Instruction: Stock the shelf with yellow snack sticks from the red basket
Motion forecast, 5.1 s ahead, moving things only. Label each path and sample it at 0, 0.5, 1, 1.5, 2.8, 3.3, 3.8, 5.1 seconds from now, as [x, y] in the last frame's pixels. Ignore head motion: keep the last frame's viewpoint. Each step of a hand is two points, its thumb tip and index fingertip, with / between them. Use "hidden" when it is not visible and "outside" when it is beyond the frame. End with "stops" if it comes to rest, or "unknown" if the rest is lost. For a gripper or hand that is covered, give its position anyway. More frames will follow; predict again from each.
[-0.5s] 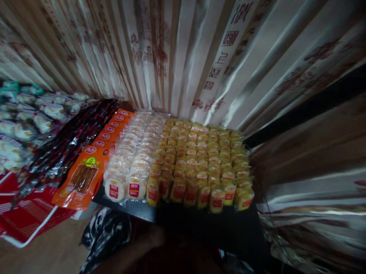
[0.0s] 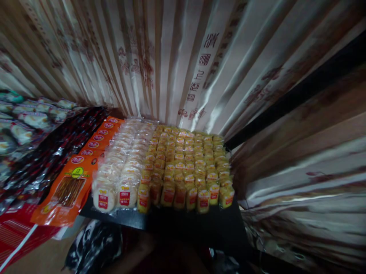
yellow wrapped snack stick: hidden hidden [208, 187] [247, 158] hidden hidden hidden hidden

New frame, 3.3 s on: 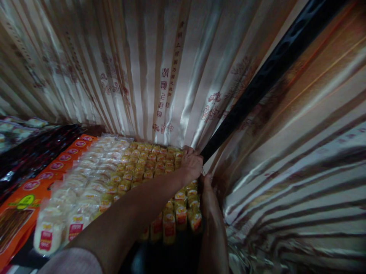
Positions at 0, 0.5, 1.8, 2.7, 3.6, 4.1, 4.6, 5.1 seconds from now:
left hand: [200, 162]/[200, 164] [202, 181]/[208, 181] [199, 174]/[201, 162] [201, 170]/[199, 168] [199, 171]/[200, 171] [171, 240]/[179, 238] [86, 241]/[96, 218] [90, 238]/[98, 220]

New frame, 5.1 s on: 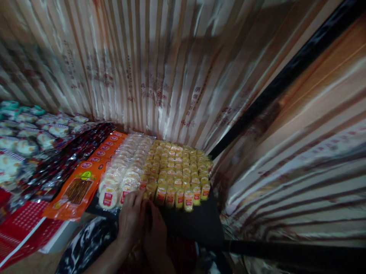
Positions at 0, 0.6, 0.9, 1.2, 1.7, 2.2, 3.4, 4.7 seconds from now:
yellow wrapped snack stick: [147, 196] [175, 186] [207, 172] [223, 168] [223, 165] hidden hidden hidden
yellow wrapped snack stick: [188, 201] [188, 201] [188, 201] [188, 201] [188, 201] [188, 201] [189, 195] [218, 176]
left hand: [142, 199]/[144, 190] [171, 188]/[174, 182] [204, 175]/[208, 170] [220, 168]/[222, 165] [222, 168]/[222, 165] [215, 175]/[214, 172] [187, 201]/[191, 194] [217, 175]/[220, 162]
right hand: [147, 214]/[146, 201] [175, 205]/[176, 192] [207, 190]/[208, 180] [224, 181]/[225, 173] [222, 179]/[222, 173] [215, 181]/[214, 175] [193, 204]/[196, 197] [216, 186]/[222, 181]

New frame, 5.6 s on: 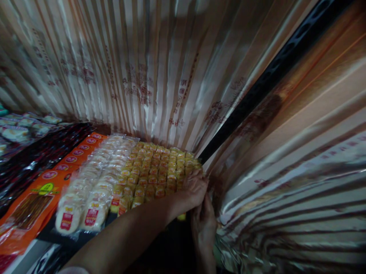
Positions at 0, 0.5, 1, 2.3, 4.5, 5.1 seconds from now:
yellow wrapped snack stick: hidden hidden hidden hidden [191, 201] [190, 211]

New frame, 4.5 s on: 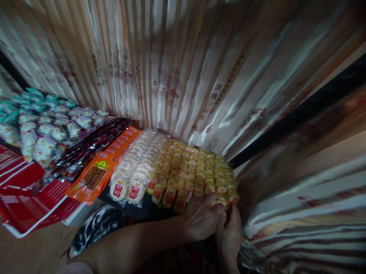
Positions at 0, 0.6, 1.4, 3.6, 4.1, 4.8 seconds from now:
yellow wrapped snack stick: [220, 201] [219, 210] [219, 210] hidden hidden hidden
yellow wrapped snack stick: hidden [178, 204] [191, 200] [237, 204] [233, 209] [233, 209]
yellow wrapped snack stick: hidden hidden hidden [167, 197] [170, 189] [172, 193]
left hand: [217, 214]/[222, 210] [172, 207]/[181, 203] [189, 202]/[191, 189] [233, 213]/[240, 209] [169, 196]/[174, 188] [167, 198]/[172, 190]
right hand: [222, 213]/[231, 203] [181, 211]/[189, 203] [187, 214]/[197, 204] [218, 223]/[230, 213] [182, 214]/[185, 204] [172, 205]/[177, 197]

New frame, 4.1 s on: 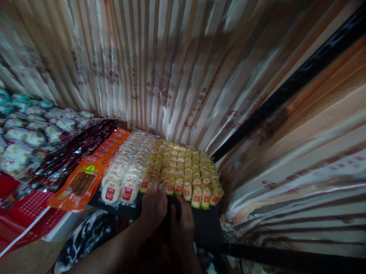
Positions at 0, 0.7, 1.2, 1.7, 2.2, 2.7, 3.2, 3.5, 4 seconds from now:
yellow wrapped snack stick: [162, 186] [164, 190] [184, 198] [214, 206] [222, 204] [217, 203] [216, 201] stops
left hand: [163, 192]/[167, 184] [161, 194]/[164, 186] [180, 197]/[184, 185] [209, 207]/[214, 199] [218, 205]/[220, 200] [208, 222]/[206, 219] [204, 215]/[205, 206] [205, 213]/[207, 203] [205, 215]/[206, 207]
right hand: [175, 207]/[177, 198] [166, 200]/[169, 193] [184, 207]/[189, 199] [209, 218]/[221, 211] [210, 218]/[224, 209] [213, 219]/[223, 207] [214, 215]/[222, 202] [214, 212]/[222, 200] [214, 212]/[219, 200]

